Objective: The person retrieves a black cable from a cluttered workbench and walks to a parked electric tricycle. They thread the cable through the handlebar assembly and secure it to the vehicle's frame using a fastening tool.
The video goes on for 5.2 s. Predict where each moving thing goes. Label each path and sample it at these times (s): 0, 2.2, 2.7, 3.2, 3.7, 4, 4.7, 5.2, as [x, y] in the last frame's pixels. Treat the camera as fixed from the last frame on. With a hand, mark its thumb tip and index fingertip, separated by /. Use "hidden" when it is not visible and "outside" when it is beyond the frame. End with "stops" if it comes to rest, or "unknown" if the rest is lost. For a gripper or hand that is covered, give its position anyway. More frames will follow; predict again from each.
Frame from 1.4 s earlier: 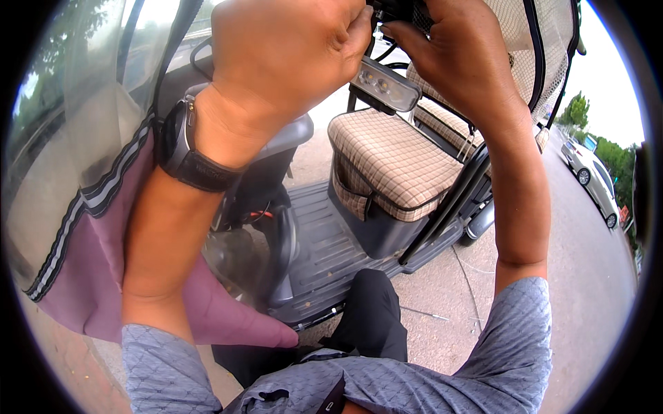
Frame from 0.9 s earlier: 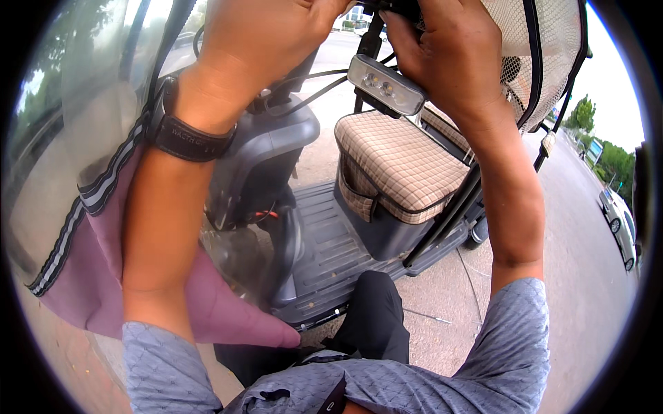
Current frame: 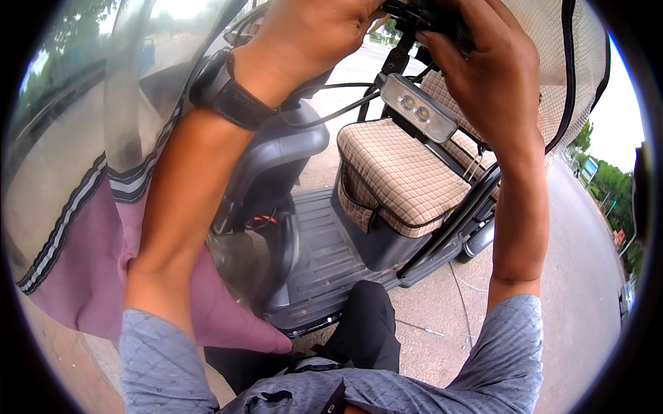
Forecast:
black cable with metal end: [412, 326] [412, 326] [269, 222] [267, 235] [385, 314] [391, 313] [403, 305] [405, 300]
left hand: [383, 8]/[387, 2] [262, 231]/[241, 217] [253, 219]/[235, 210] [262, 217]/[250, 220] [248, 213]/[241, 216] [235, 210]/[227, 212] [246, 216]/[234, 220] [249, 198]/[245, 207]
right hand: [436, 31]/[442, 3] [293, 237]/[291, 228] [293, 237]/[292, 231] [318, 248]/[314, 243] [392, 324]/[389, 320] [401, 324]/[399, 321] [423, 318]/[419, 315] [427, 314]/[425, 313]

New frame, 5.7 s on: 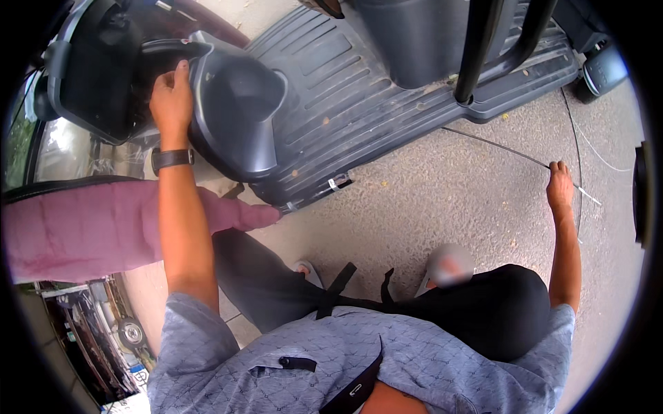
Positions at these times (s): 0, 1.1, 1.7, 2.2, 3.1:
electric tricycle with plaid seats: [368, 88] [368, 88] [368, 88] [368, 88] [325, 54]
left hand: [183, 64]/[172, 75] [211, 101]/[177, 87] [215, 96]/[182, 82] [218, 108]/[185, 88] unknown
right hand: [555, 175]/[554, 169] [513, 112]/[503, 107] unknown

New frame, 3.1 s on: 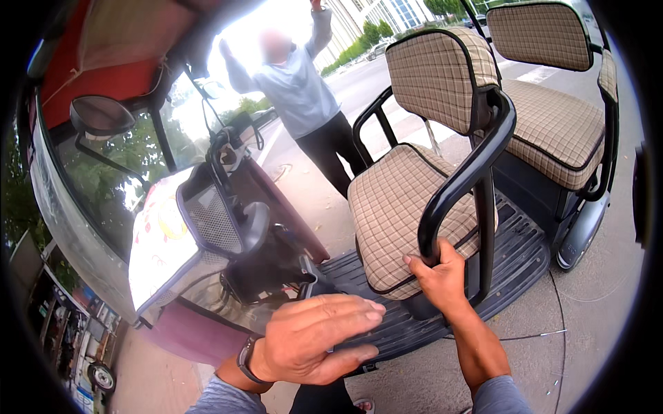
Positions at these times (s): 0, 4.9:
electric tricycle with plaid seats: [378, 290] [425, 290]
left hand: [362, 343]/[366, 309] [432, 178]/[393, 113]
right hand: [408, 255]/[422, 253] [373, 207]/[375, 212]

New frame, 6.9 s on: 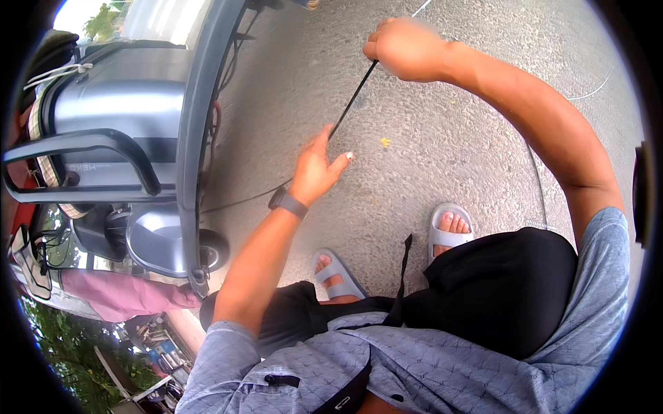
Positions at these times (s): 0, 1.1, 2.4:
black cable with metal end: [350, 103] [255, 116] [235, 102]
left hand: [347, 154]/[326, 125] [252, 153]/[260, 168] [230, 133]/[241, 145]
right hand: [390, 54]/[382, 54] [266, 57]/[271, 60] [238, 57]/[237, 62]

